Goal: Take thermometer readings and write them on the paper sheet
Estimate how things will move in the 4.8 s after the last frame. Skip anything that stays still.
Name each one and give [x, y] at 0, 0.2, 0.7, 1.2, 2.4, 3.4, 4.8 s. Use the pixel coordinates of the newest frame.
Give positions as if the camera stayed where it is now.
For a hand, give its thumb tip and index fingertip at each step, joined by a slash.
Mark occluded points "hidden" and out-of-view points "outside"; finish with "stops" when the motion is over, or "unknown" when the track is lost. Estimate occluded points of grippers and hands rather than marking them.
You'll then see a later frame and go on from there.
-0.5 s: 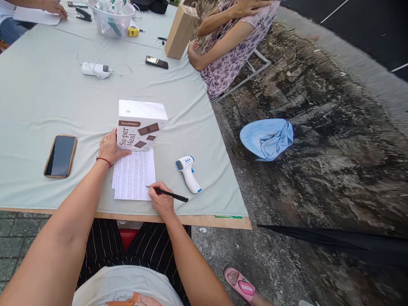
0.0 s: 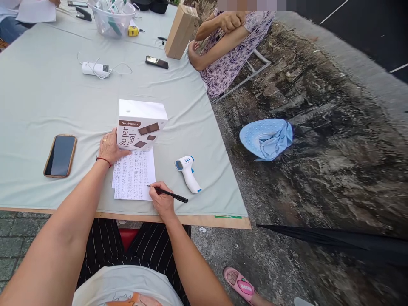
white and blue infrared thermometer: [188, 173] [188, 173] [188, 173] [188, 173] [143, 151] [145, 153] [184, 170]
black pen: [168, 194] [168, 194] [168, 194] [161, 180] [156, 164] stops
white Super Meal box: [140, 127] [140, 127] [141, 127] [137, 123] [133, 124] [132, 124] [135, 125]
left hand: [129, 153]/[120, 129] [129, 153]/[120, 130] [128, 151]/[120, 131] [122, 138]/[113, 127] [117, 136]/[116, 132] [118, 136]/[115, 132] [126, 143]/[117, 132]
right hand: [152, 188]/[150, 189] [152, 188]/[151, 191] [152, 189]/[152, 191] [162, 174]/[155, 163] [140, 150]/[140, 160] [138, 158]/[135, 156] [164, 171]/[166, 167]

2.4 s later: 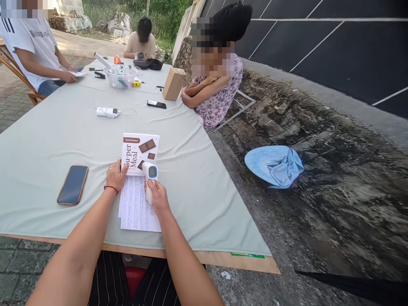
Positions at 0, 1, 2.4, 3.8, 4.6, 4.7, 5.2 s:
white and blue infrared thermometer: [150, 179] [152, 181] [191, 200] stops
black pen: [161, 193] [161, 193] [161, 193] [179, 226] stops
white Super Meal box: [140, 154] [139, 154] [143, 155] [150, 157] stops
left hand: [126, 164]/[125, 160] [127, 165]/[124, 161] [134, 171]/[126, 161] [140, 177]/[131, 163] stops
right hand: [147, 178]/[148, 188] [145, 186]/[143, 184] [172, 199]/[174, 195] [160, 219]/[159, 221] stops

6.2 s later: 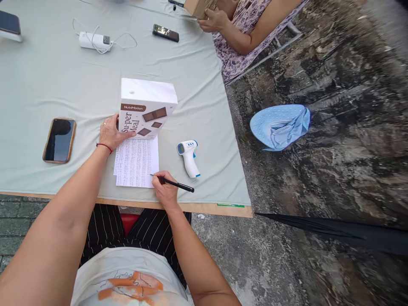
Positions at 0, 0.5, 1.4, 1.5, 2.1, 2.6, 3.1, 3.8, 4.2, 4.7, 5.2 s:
white and blue infrared thermometer: [189, 157] [189, 157] [189, 157] [189, 157] [170, 125] [152, 112] [152, 112] [162, 151] [175, 167] [181, 160] [187, 164]
black pen: [173, 183] [174, 183] [154, 167] stops
white Super Meal box: [146, 110] [146, 110] [139, 107] [138, 108] [137, 109] [137, 110] [137, 109] [137, 109] [135, 106] [137, 107] [143, 112]
left hand: [134, 134]/[123, 118] [134, 134]/[123, 118] [123, 121]/[118, 113] [122, 122]/[118, 114] [119, 121]/[116, 112] [118, 121]/[117, 115] [119, 121]/[116, 114] [123, 123]/[117, 116] [122, 121]/[118, 115] [123, 121]/[120, 116] [134, 133]/[125, 120]
right hand: [155, 177]/[154, 179] [156, 177]/[154, 178] [161, 163]/[155, 148] [165, 161]/[165, 147] [166, 129]/[161, 136] [149, 117]/[144, 125] [147, 117]/[144, 125] [156, 150]/[155, 150] [164, 169]/[162, 164] [172, 163]/[180, 156] [161, 162]/[153, 157]

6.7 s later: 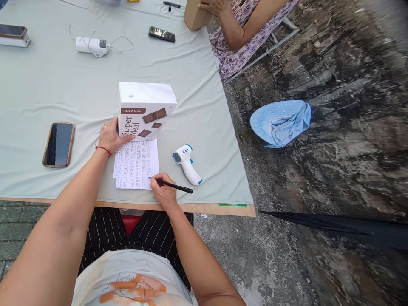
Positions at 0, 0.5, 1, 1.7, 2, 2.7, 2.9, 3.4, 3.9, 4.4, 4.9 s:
white and blue infrared thermometer: [187, 165] [187, 165] [187, 165] [187, 165] [187, 165] [187, 165] [180, 159] [150, 117] [147, 121] [146, 121] [156, 141]
black pen: [171, 184] [173, 185] [174, 185] [175, 185] [174, 186] [139, 159] stops
white Super Meal box: [145, 111] [145, 112] [145, 112] [145, 112] [145, 111] [135, 112] stops
left hand: [133, 137]/[124, 122] [133, 137]/[124, 122] [133, 137]/[124, 123] [133, 137]/[124, 122] [133, 135]/[123, 121] [122, 126]/[116, 116] [120, 126]/[115, 117] stops
right hand: [153, 180]/[153, 182] [154, 179]/[154, 181] [154, 180]/[154, 182] [156, 180]/[156, 181] [157, 179]/[156, 181] [156, 156]/[157, 144] [174, 161]/[183, 153] [143, 125]/[143, 128] [140, 123]/[138, 127] [139, 122]/[137, 124] [149, 140]/[149, 146]

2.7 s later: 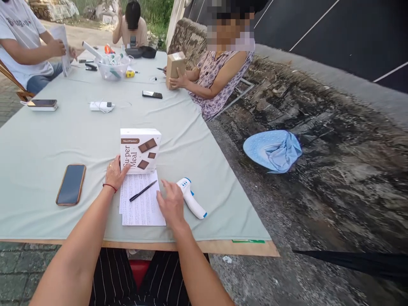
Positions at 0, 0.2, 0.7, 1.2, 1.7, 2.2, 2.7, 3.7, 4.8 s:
white and blue infrared thermometer: [191, 198] [185, 193] [152, 159] [150, 162] [149, 162] [159, 179] [175, 203] [187, 193] [194, 200]
black pen: [143, 190] [143, 190] [143, 190] [143, 190] [143, 190] [143, 190] [143, 190] [143, 190] [180, 224]
white Super Meal box: [140, 151] [138, 151] [137, 152] [138, 152] [138, 152] [137, 151] [136, 149] [139, 151] [148, 151]
left hand: [129, 164]/[123, 155] [127, 163]/[122, 155] [126, 163]/[122, 156] [125, 163]/[122, 158] [125, 163]/[122, 156] [126, 163]/[121, 155] [126, 161]/[122, 155] [128, 163]/[123, 156] [139, 170]/[130, 158]
right hand: [161, 190]/[161, 179] [180, 194]/[187, 186] [147, 164]/[147, 166] [144, 162]/[143, 165] [143, 162]/[142, 162] [153, 177]/[153, 182] [166, 203]/[164, 202] [180, 194]/[184, 186] [164, 216]/[164, 217]

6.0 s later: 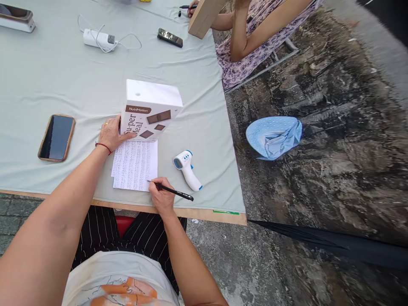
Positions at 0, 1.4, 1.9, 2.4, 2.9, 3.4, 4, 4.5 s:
white and blue infrared thermometer: [188, 170] [188, 170] [188, 170] [188, 170] [183, 162] [151, 145] [141, 143] [148, 146]
black pen: [171, 190] [171, 190] [171, 191] [159, 177] [137, 156] stops
white Super Meal box: [150, 111] [150, 111] [150, 111] [143, 107] [139, 110] stops
left hand: [135, 134]/[126, 120] [136, 134]/[126, 121] [136, 133]/[126, 121] [128, 121]/[120, 113] [125, 122]/[120, 117] stops
right hand: [152, 183]/[151, 186] [153, 184]/[152, 186] [153, 183]/[153, 186] [162, 168]/[158, 161] [174, 166]/[183, 157] [145, 150]/[146, 155] [134, 144]/[136, 149] [141, 146]/[143, 151]

